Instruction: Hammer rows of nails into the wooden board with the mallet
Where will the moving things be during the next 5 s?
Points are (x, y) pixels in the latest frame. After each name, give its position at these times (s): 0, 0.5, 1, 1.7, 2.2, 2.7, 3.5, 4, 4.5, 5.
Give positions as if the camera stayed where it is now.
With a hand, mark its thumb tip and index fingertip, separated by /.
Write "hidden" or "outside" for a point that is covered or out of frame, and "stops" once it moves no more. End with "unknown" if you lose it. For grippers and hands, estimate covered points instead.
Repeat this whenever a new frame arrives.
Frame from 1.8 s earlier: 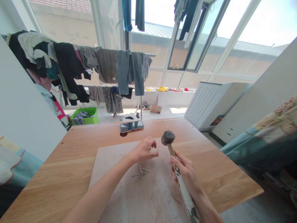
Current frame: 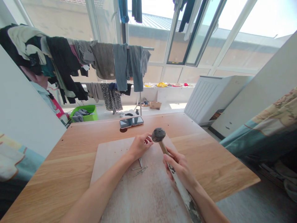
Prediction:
rubber mallet: (171, 166) (170, 166) (171, 164) (171, 163) (170, 166) (165, 170) (168, 166) (167, 165) (165, 165) (153, 168)
steel nail: hidden hidden (141, 164) (146, 140) (146, 143) (145, 143) stops
steel nail: hidden hidden hidden (144, 165) (144, 165) (144, 165) (146, 166) (136, 139) (138, 145) (136, 145)
left hand: (152, 144)/(154, 140) (151, 145)/(154, 140) (141, 161)/(139, 157) (146, 145)/(147, 144) (144, 146)/(147, 144) (143, 146)/(147, 141) (144, 169)/(143, 167) (137, 141)/(138, 139) (138, 146)/(140, 146) (137, 147)/(139, 144)
right hand: (163, 154)/(158, 149) (163, 154)/(157, 150) (165, 153)/(161, 147) (165, 153)/(160, 148) (162, 156)/(157, 153) (157, 161)/(153, 159) (161, 157)/(156, 151) (161, 157)/(156, 151) (158, 156)/(153, 148) (146, 160)/(141, 152)

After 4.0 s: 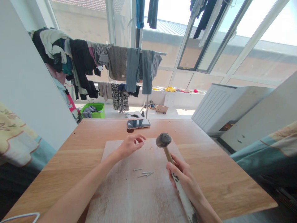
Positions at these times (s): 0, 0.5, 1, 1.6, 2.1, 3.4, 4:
rubber mallet: (173, 171) (171, 171) (159, 172) (165, 169) (163, 169) (153, 171) (151, 174)
steel nail: (143, 141) (145, 147) stops
steel nail: (137, 170) (137, 170) (137, 170) (138, 171) (135, 148) stops
left hand: (144, 143)/(145, 141) (144, 148)/(146, 148) (142, 149)/(145, 147) (138, 170)/(137, 164) (131, 153)/(135, 153) (137, 150)/(138, 147) (136, 151)/(137, 148)
right hand: (167, 162)/(162, 155) (164, 161)/(159, 152) (152, 163)/(147, 154) (159, 158)/(155, 151) (157, 159)/(153, 152) (147, 161)/(142, 153) (145, 164)/(140, 156)

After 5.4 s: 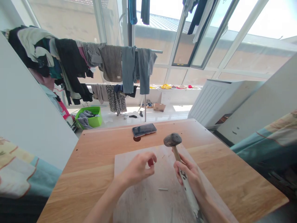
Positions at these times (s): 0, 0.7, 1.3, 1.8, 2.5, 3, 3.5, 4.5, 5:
rubber mallet: (181, 170) (180, 167) (168, 172) (165, 174) (163, 179) (163, 180) (163, 179) (171, 176) (164, 178)
steel nail: (154, 164) (144, 159) stops
steel nail: (163, 190) (163, 190) (163, 190) (163, 190) hidden hidden hidden (150, 172) (140, 161)
left hand: (151, 170)/(156, 167) (143, 161)/(147, 161) (142, 161)/(145, 162) (141, 162)/(146, 158) (142, 163)/(147, 158) (142, 163)/(147, 154) (142, 163)/(148, 154) (147, 171)/(152, 175) (138, 161)/(142, 162)
right hand: (176, 160)/(171, 156) (175, 157)/(172, 150) (165, 166)/(158, 157) (163, 170)/(156, 161) (161, 177)/(156, 167) (161, 179)/(157, 169) (159, 179)/(153, 169) (168, 169)/(161, 159) (162, 172)/(155, 162)

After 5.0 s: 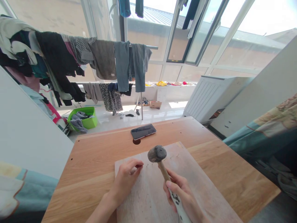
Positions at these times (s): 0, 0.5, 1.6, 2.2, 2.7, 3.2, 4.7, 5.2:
rubber mallet: (169, 184) (163, 190) (181, 177) (177, 179) (173, 183) (160, 194) (254, 177) (254, 177)
pale wooden board: (162, 191) (162, 191) (162, 191) (162, 191) (162, 191) (162, 191) (200, 183) (208, 176)
left hand: (140, 167)/(144, 168) (138, 168)/(143, 160) (177, 213)/outside (130, 172)/(138, 169) (134, 172)/(138, 164) (132, 172)/(136, 166) (174, 205)/(179, 196) (196, 214)/(189, 190)
right hand: (166, 179)/(158, 166) (160, 188)/(151, 173) (178, 170)/(170, 161) (174, 174)/(165, 163) (170, 178)/(161, 165) (158, 194)/(147, 178) (238, 183)/(235, 174) (247, 172)/(246, 168)

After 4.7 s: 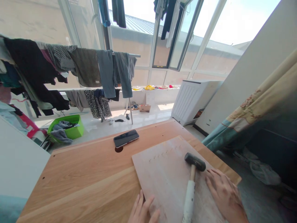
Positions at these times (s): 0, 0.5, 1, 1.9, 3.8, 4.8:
pale wooden board: (180, 183) (186, 175) (146, 186) (142, 187) (103, 213) (138, 192)
left hand: (155, 210)/(159, 200) (171, 216)/(165, 193) (110, 191)/(109, 182) (128, 161)/(129, 160) outside (114, 197)/(118, 192)
right hand: (208, 179)/(207, 171) (216, 167)/(217, 164) (182, 166)/(178, 163) (146, 153)/(148, 155) unknown

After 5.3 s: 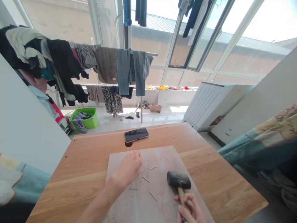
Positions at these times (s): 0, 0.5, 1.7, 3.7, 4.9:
rubber mallet: (179, 189) (192, 189) (194, 191) (181, 170) (188, 183)
left hand: (136, 166)/(140, 166) (166, 151)/(169, 149) (165, 157)/(166, 161) (167, 159)/(172, 156) (160, 157)/(164, 156)

